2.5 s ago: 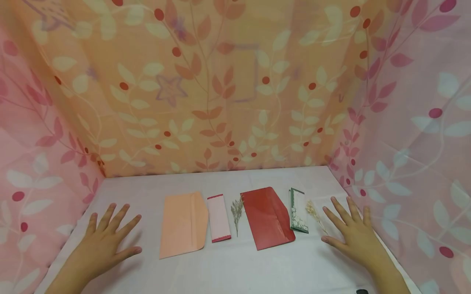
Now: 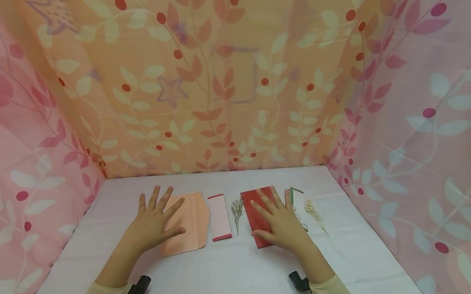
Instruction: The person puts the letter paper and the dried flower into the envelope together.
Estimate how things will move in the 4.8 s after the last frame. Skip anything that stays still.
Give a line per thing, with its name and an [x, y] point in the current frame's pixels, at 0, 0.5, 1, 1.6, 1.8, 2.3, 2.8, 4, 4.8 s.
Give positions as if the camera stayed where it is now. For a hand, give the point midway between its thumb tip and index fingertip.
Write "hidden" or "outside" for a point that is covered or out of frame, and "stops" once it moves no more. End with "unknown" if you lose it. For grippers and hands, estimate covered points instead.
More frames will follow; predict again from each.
left hand: [181, 216] [187, 217] [191, 223] [194, 229] [195, 232] [193, 236] stops
right hand: [251, 218] [226, 224] [211, 231] [202, 246] [202, 249] [202, 253] [201, 246] [201, 239] [220, 218]

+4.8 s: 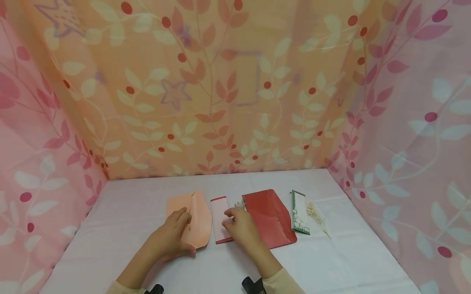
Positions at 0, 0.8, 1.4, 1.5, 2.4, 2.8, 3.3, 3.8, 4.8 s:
folded pink letter paper: [222, 220] [222, 220] [221, 220] [221, 220] [221, 222] [224, 215] [224, 206] [217, 213] [209, 211]
right hand: [222, 220] [228, 231] [227, 230] [228, 230] [228, 230] [232, 223] [230, 216] [224, 217] [211, 220]

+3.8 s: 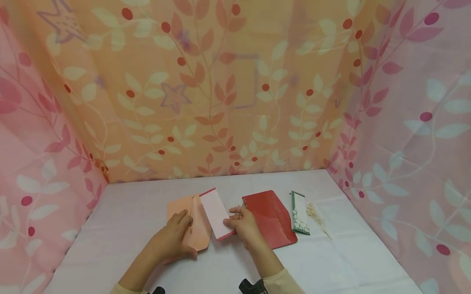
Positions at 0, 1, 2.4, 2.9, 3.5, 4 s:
folded pink letter paper: [217, 214] [209, 213] [203, 221] [201, 222] [198, 223] [197, 224]
right hand: [225, 218] [211, 222] [207, 220] [204, 219] [200, 218] [197, 220]

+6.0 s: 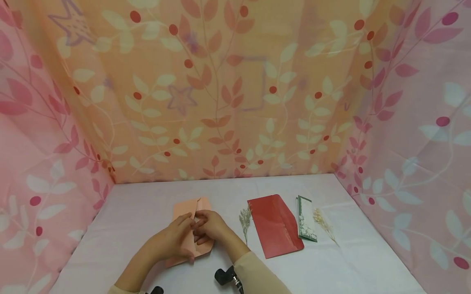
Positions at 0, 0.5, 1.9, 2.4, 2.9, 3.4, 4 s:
right hand: [192, 224] [191, 224] [224, 223] [234, 222] [243, 220] [247, 223] [244, 230]

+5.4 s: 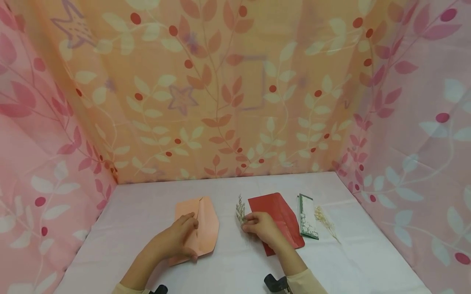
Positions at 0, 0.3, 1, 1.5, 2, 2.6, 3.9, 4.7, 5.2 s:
green dried flower sprig: [241, 213] [242, 210] [231, 209] [220, 209] [213, 212] [205, 216] [199, 215] stops
right hand: [242, 225] [241, 220] [229, 214] [219, 209] [212, 210] [204, 214] [193, 227] [191, 229] [191, 223]

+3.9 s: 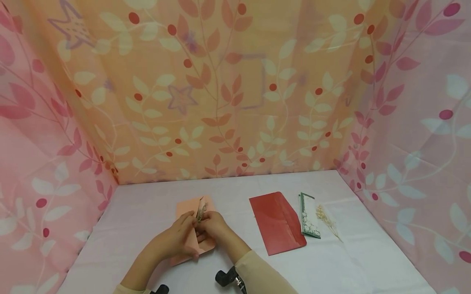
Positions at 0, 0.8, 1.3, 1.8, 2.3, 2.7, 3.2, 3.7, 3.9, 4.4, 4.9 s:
right hand: [194, 227] [192, 229] [192, 223] [189, 226] [193, 218] [192, 229] [193, 221] [193, 221] [192, 227] [196, 213] [193, 220]

